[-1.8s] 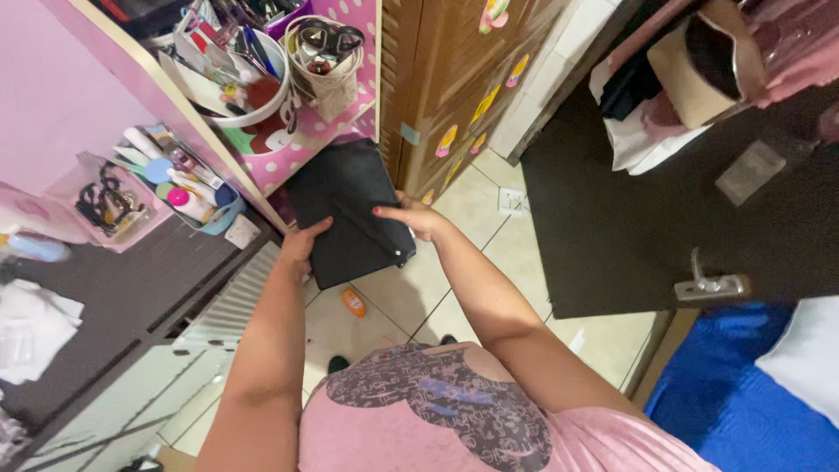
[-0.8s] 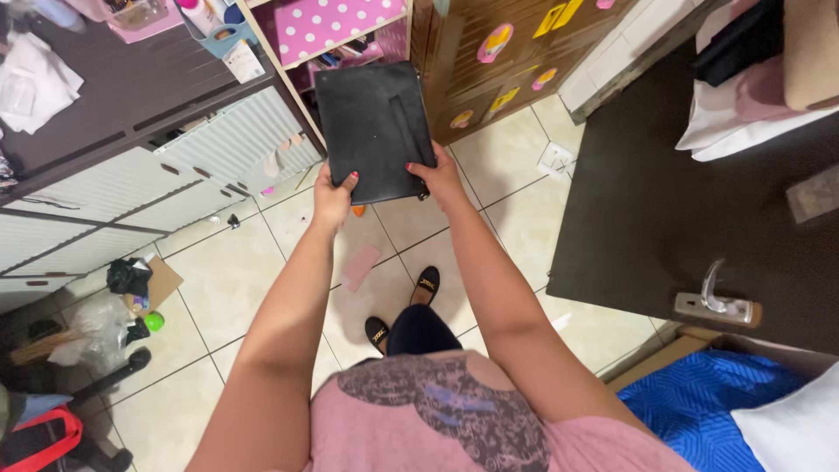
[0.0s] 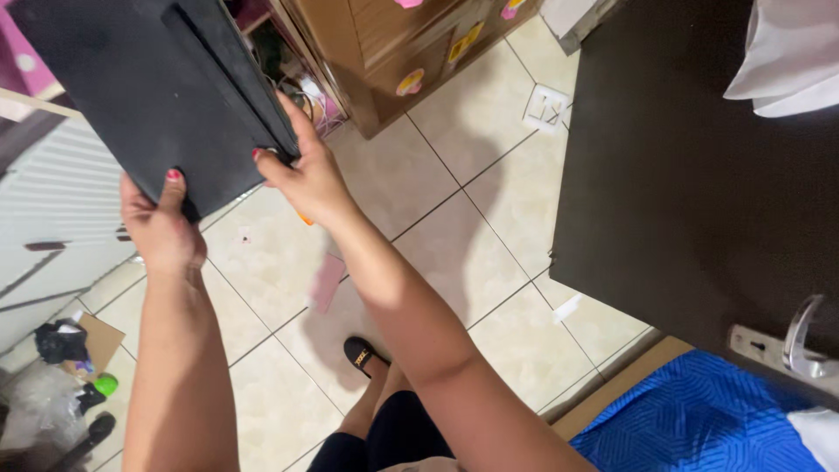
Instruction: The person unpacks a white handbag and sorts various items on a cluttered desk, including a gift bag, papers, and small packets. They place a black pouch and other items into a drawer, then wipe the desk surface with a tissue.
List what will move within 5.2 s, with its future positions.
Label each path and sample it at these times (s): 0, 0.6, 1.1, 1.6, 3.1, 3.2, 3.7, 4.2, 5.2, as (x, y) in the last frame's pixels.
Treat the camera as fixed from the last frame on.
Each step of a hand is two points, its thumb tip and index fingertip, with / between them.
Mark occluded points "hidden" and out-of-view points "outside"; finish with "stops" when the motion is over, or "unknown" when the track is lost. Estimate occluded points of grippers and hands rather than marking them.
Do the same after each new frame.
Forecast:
black flat pouch: (164, 92) (180, 111) (232, 132) (259, 145) (172, 157) (170, 157) hidden hidden hidden
left hand: (178, 170)/(158, 153) (180, 198)/(165, 180) (232, 181)/(219, 179) (225, 176)/(215, 174) (175, 229)/(164, 212) (178, 224)/(166, 210) (158, 214)/(146, 199) (175, 219)/(159, 201) outside
right hand: (257, 155)/(275, 94) (275, 149)/(279, 90) (284, 132)/(299, 90) (297, 107)/(301, 80) (172, 145)/(206, 137) (171, 145)/(197, 145) (199, 104)/(201, 74) (152, 150)/(161, 109) outside

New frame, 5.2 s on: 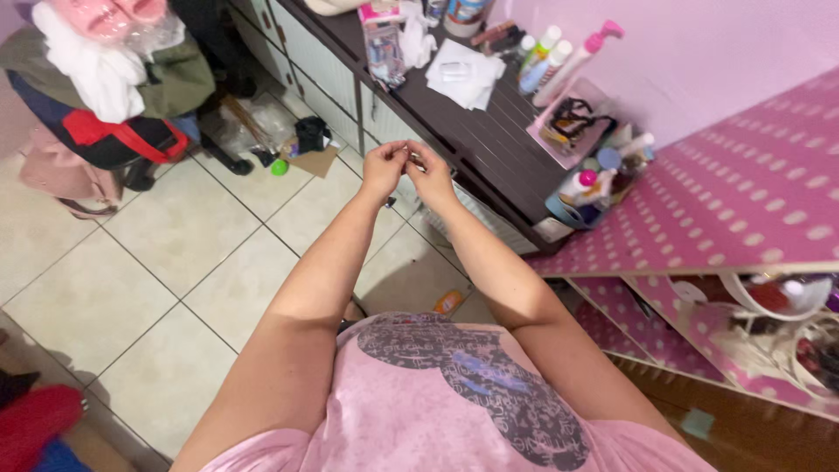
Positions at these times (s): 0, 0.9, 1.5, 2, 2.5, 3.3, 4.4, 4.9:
cream white handbag: (333, 5) (333, 5) outside outside outside (416, 27) (504, 453) (535, 421)
left hand: (405, 144)/(408, 138) (318, 48)/(317, 45) outside outside outside outside (544, 433)/(556, 440) (565, 461)/(579, 458)
right hand: (405, 157)/(409, 136) (381, 89)/(399, 67) outside/(361, 15) outside outside (470, 83)/(484, 75) outside/(546, 434) (541, 462)/(546, 452)

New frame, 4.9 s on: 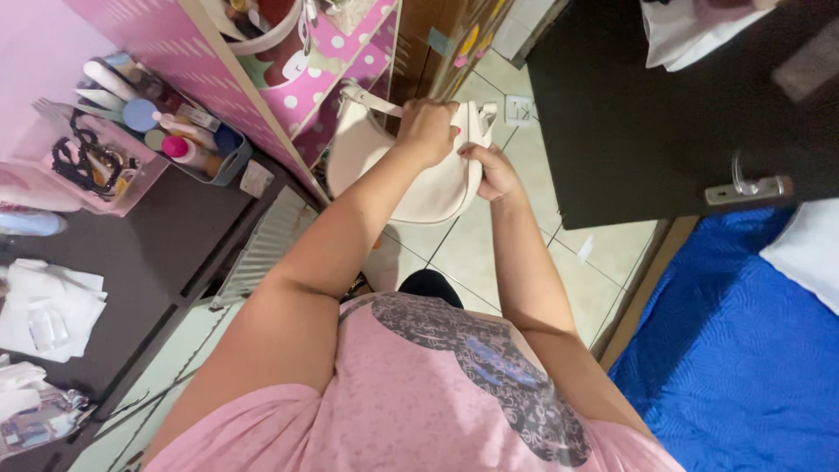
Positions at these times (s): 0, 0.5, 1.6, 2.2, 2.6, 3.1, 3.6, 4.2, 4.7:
cream white handbag: (404, 177) (390, 81) hidden hidden hidden hidden hidden hidden hidden
small clear bottle with white cap: (47, 329) (47, 329) (47, 329) (47, 329) (47, 329) (47, 329) (15, 261) (31, 217) (87, 230)
left hand: (457, 133)/(457, 113) (435, 132)/(418, 87) (381, 86)/(368, 87) (375, 105)/(361, 100) (266, 175)/(268, 181) (169, 283)/(162, 276) (101, 334)/(95, 331) outside outside
right hand: (467, 155)/(460, 146) (447, 89)/(428, 74) (353, 25)/(338, 25) (324, 12)/(326, 37) (270, 173)/(261, 175) (171, 236)/(169, 233) (34, 240)/(72, 231) (83, 210)/(75, 183) (113, 236)/(113, 212)

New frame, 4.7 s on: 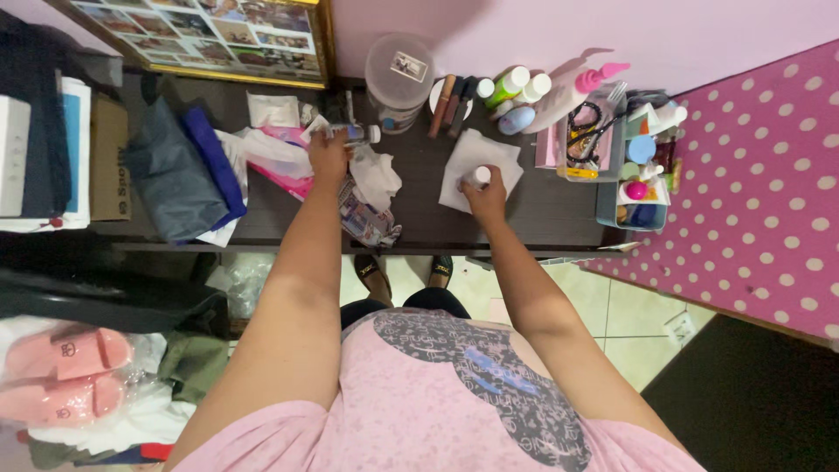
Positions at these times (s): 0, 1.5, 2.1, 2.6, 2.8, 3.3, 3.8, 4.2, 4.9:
small clear bottle with white cap: (478, 177) (525, 186) (551, 199) stops
small clear bottle with white cap: (357, 134) hidden (539, 184) stops
crumpled white tissue: (375, 176) (375, 176) (391, 180) (395, 186) (388, 217) (266, 162) (268, 175) stops
white printed packet: (344, 140) (344, 140) (344, 140) (344, 140) (337, 142) (344, 156) (335, 156) (295, 146) (297, 132)
left hand: (344, 129)/(334, 124) (471, 259)/(468, 224) (395, 222)/(387, 219) (360, 192)/(370, 198) (364, 200)/(368, 207) (287, 186)/(233, 170) (346, 182)/(326, 141) (307, 174)/(305, 174) (317, 152)/(306, 135)
right hand: (462, 183)/(480, 168) (537, 188)/(537, 179) (399, 210)/(397, 175) (353, 182)/(351, 164) (364, 158)/(359, 147) (360, 171)/(367, 142) (360, 158)/(354, 145) (365, 143)/(358, 112) (367, 127)/(367, 116)

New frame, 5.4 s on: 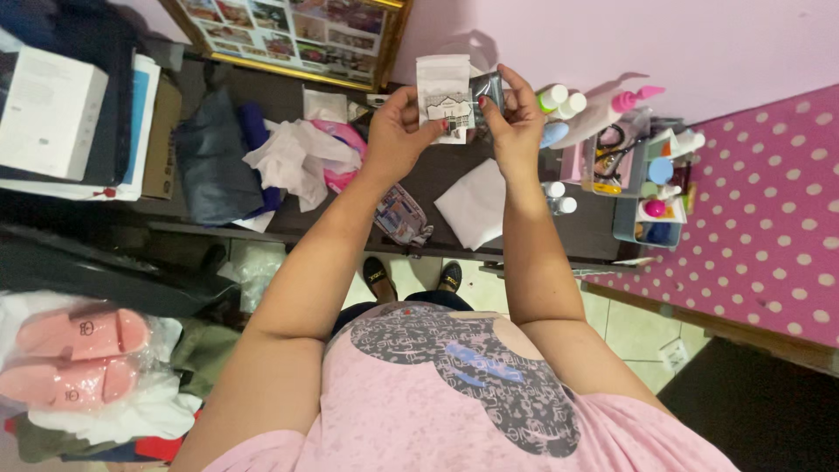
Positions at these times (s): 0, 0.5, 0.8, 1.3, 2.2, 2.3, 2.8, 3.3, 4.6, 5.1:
white printed packet: (444, 98) (510, 122) (539, 130) (603, 136) (620, 176) (610, 176) (544, 169) (447, 172) hidden hidden
black foil packet with label: (486, 100) (553, 146) (571, 141) (629, 147) (645, 167) (633, 166) (569, 163) (457, 185) (375, 166) (392, 150)
black foil packet with label: (361, 113) (361, 113) (361, 113) (361, 113) (361, 113) (361, 113) (361, 113) (361, 113) (395, 148) (413, 124)
left hand: (442, 125)/(435, 96) (504, 143)/(507, 119) (538, 158)/(537, 120) (594, 164)/(599, 125) (619, 191)/(615, 163) (607, 192)/(602, 161) (546, 187)/(539, 156) (462, 191)/(456, 182) (382, 152)/(384, 157) (395, 155)/(386, 151)
right hand: (485, 105)/(499, 75) (571, 138)/(586, 120) (569, 159)/(586, 135) (612, 163)/(621, 154) (636, 174)/(632, 169) (622, 168)/(617, 167) (552, 182)/(556, 173) (465, 202)/(468, 205) (415, 145)/(399, 130) (409, 138)/(419, 113)

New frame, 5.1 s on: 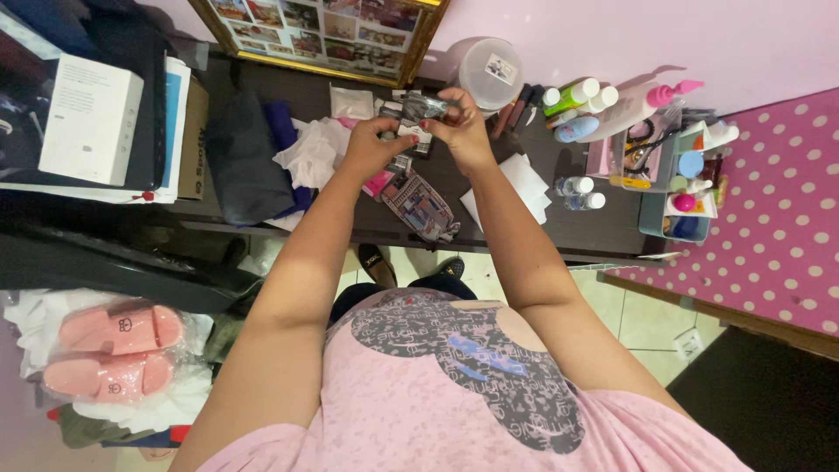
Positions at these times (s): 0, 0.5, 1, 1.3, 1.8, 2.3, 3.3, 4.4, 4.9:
black foil packet with label: (409, 138) (440, 115) (499, 95) (474, 106) (320, 118) (318, 123) (690, 248) (635, 211) (497, 198)
black foil packet with label: (430, 109) (475, 95) (532, 102) (483, 100) hidden hidden hidden hidden hidden
small black and white packet: hidden hidden hidden hidden (393, 106) (381, 109) (746, 259) hidden hidden
left hand: (412, 142)/(402, 138) (462, 118)/(454, 114) (512, 119)/(504, 113) (481, 112)/(474, 103) (324, 120)/(322, 129) (317, 123)/(315, 130) (687, 260)/(693, 252) (634, 220)/(632, 213) (483, 200)/(487, 185)
right hand: (427, 125)/(438, 97) (486, 103)/(505, 67) (537, 104)/(562, 89) (497, 107)/(510, 86) (389, 125)/(403, 104) (379, 117)/(387, 105) (714, 256)/(747, 244) (657, 231)/(660, 210) (524, 200)/(518, 197)

